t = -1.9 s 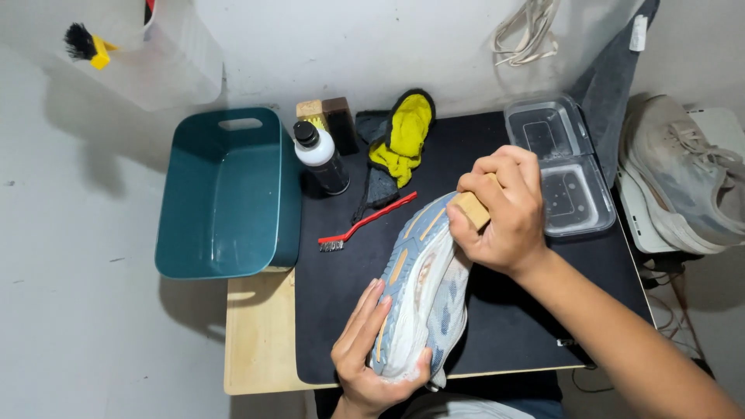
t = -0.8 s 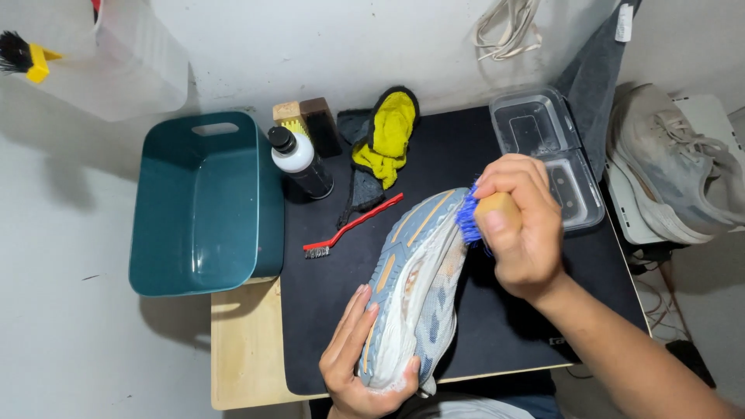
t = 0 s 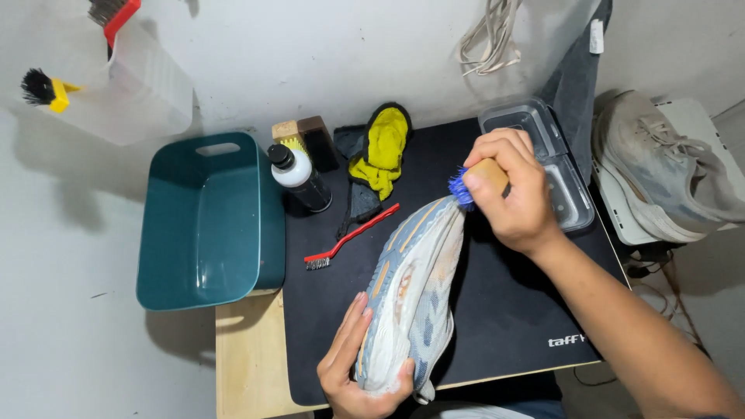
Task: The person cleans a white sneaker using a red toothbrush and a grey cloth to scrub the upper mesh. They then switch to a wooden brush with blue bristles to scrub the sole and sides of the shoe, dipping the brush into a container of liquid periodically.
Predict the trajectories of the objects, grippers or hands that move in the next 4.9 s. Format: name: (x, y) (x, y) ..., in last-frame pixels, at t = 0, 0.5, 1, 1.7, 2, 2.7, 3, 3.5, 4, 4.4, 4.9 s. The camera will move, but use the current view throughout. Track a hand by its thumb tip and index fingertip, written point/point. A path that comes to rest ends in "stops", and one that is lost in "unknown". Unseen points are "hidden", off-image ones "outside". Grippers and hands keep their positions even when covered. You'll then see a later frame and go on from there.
white and blue sneaker: (410, 298) (405, 284) (406, 281) (405, 285) (406, 286) (407, 288) (408, 285) stops
wooden brush with blue bristles: (478, 183) (530, 167) (573, 169) (537, 181) (550, 177) (572, 169) (584, 175) (596, 178) (587, 181) stops
left hand: (411, 360)/(370, 311) (392, 347)/(358, 294) (399, 348)/(362, 299) (399, 348)/(362, 298) (398, 348)/(362, 297) (403, 351)/(364, 300) stops
right hand: (472, 173)/(470, 168) (578, 127)/(524, 153) (548, 176)/(591, 155) (527, 193)/(549, 177) (543, 187)/(569, 167) (564, 183)/(598, 162) (578, 190)/(611, 170) (593, 194)/(628, 170) (580, 198)/(619, 177) stops

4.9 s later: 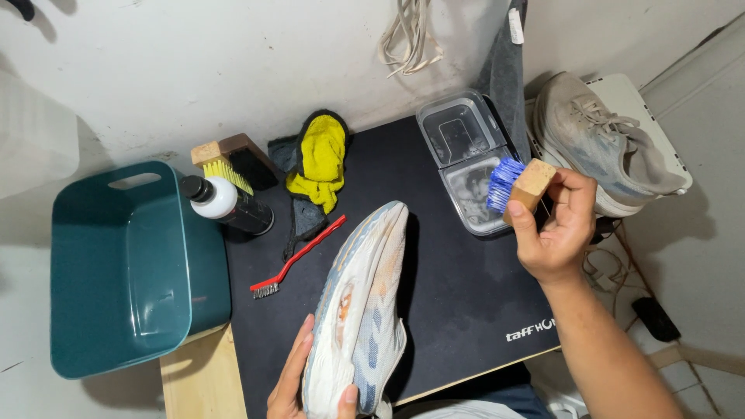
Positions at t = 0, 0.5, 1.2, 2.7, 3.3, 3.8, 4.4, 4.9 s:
white and blue sneaker: (356, 310) (357, 309) (355, 313) (337, 342) (338, 344) (340, 341) (322, 349) (344, 340)
wooden brush with blue bristles: (520, 187) (519, 189) (516, 186) (517, 193) (495, 202) (435, 244) (334, 329) (397, 227)
left hand: (354, 384)/(311, 332) (354, 383)/(312, 332) (354, 384)/(312, 335) (324, 418)/(296, 349) (325, 413)/(297, 353) (328, 411)/(299, 353) (328, 405)/(298, 351) (331, 411)/(302, 351)
right hand: (517, 204)/(549, 179) (514, 208)/(549, 182) (505, 204)/(535, 177) (532, 196)/(517, 186) (508, 194)/(488, 190) (437, 240)/(434, 230) (308, 381)/(315, 343) (390, 219)/(394, 221)

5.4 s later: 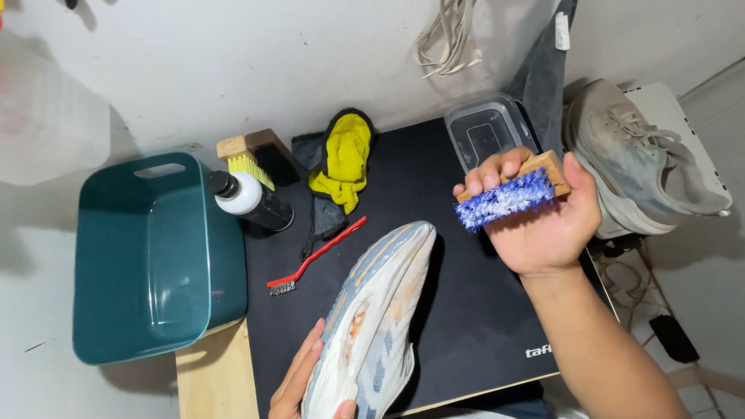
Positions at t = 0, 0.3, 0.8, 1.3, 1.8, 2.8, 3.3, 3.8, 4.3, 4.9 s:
white and blue sneaker: (370, 322) (369, 318) (369, 318) (371, 319) (376, 324) (373, 323) (360, 332) (357, 334) (349, 317) (346, 320)
wooden brush with blue bristles: (511, 193) (513, 185) (518, 190) (520, 196) (516, 207) (500, 210) (459, 271) (443, 276) (429, 268) (415, 278)
left hand: (356, 403)/(324, 339) (351, 405)/(326, 336) (353, 402)/(325, 333) (357, 403)/(324, 336) (360, 393)/(332, 336) (357, 389)/(330, 333) (330, 402)/(287, 359) outside/(175, 401) outside/(175, 402) unknown
right hand: (567, 157)/(512, 179) (578, 147)/(513, 169) (580, 149)/(518, 176) (578, 157)/(518, 182) (572, 168)/(513, 194) (557, 173)/(498, 200) (449, 272)/(407, 244) (425, 280)/(396, 254) (412, 275)/(388, 249) (393, 291)/(383, 255)

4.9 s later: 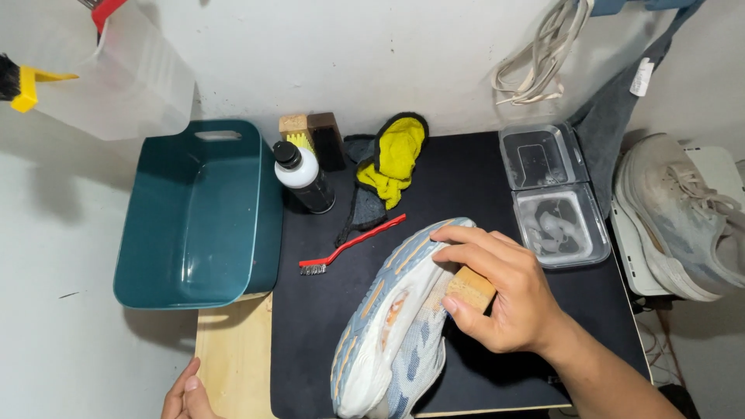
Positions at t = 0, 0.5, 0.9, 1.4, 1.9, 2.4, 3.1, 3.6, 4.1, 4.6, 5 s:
white and blue sneaker: (397, 319) (398, 327) (401, 333) (403, 333) (398, 336) (397, 340) (397, 337) (407, 332) (403, 336) (398, 336) (407, 331)
wooden brush with blue bristles: (470, 291) (477, 297) (486, 299) (485, 299) (479, 300) (479, 303) (482, 302) (517, 277) (513, 279) (509, 278) (512, 272)
teal plastic bin: (199, 216) (199, 216) (199, 216) (199, 216) (199, 216) (200, 223) (215, 222) (225, 231) (225, 231) (216, 218) (221, 211)
right hand: (447, 300)/(440, 263) (460, 298)/(444, 266) (469, 298)/(450, 268) (467, 298)/(450, 269) (462, 300)/(445, 270) (461, 302)/(445, 271) (464, 302)/(448, 271) (522, 256)/(478, 259) (520, 257)/(477, 259) (516, 257)/(473, 268) (536, 242)/(485, 250)

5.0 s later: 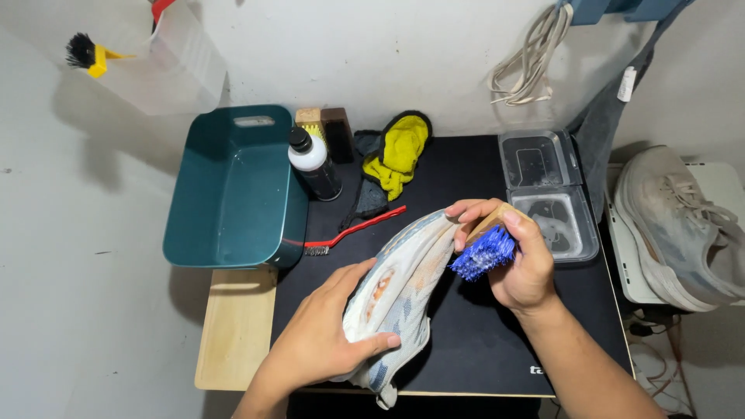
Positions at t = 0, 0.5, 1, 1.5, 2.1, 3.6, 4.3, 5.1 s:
white and blue sneaker: (393, 300) (385, 313) stops
wooden brush with blue bristles: (487, 243) (484, 250) (493, 237) (489, 237) (501, 236) (539, 228) (536, 230) (527, 230)
left hand: (398, 342)/(377, 263) (371, 334)/(366, 277) (365, 322)/(363, 272) (366, 321)/(363, 275) (367, 324)/(368, 275) (500, 357)/(488, 330) (499, 392)/(501, 382) (502, 407)/(502, 397)
right hand: (508, 217)/(464, 224) (508, 216)/(463, 235) (531, 202)/(485, 228) (526, 203)/(482, 226) (542, 209)/(491, 226) (593, 197)/(527, 214) (588, 198)/(523, 217) (580, 198)/(516, 216)

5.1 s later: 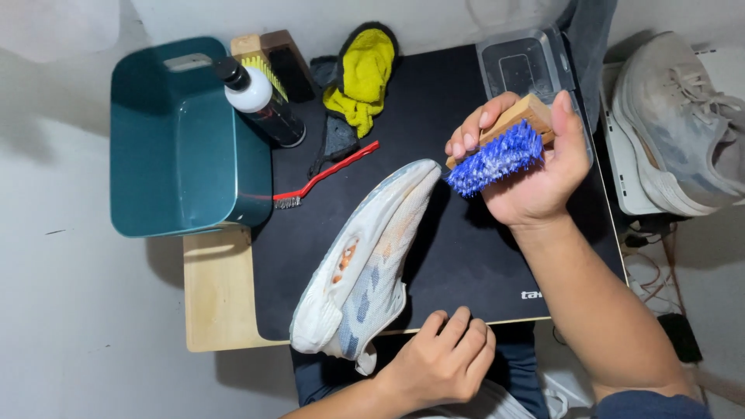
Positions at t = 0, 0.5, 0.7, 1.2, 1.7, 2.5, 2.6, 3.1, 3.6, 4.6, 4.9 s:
wooden brush with blue bristles: (499, 148) (482, 149) (487, 141) (482, 138) (481, 141) (484, 143) stops
left hand: (484, 344)/(486, 333) (196, 82)/(203, 98) (205, 22)/(207, 36) (228, 23)/(234, 36) (232, 28)/(238, 34) (220, 34)/(230, 34) (221, 37)/(232, 38) (221, 42)/(237, 42) (217, 40)/(230, 37) (231, 42)/(232, 30) (225, 40)/(233, 30)
right hand: (562, 96)/(485, 132) (541, 96)/(471, 134) (544, 93)/(475, 129) (540, 86)/(470, 125) (537, 93)/(470, 127) (537, 93)/(473, 129) stops

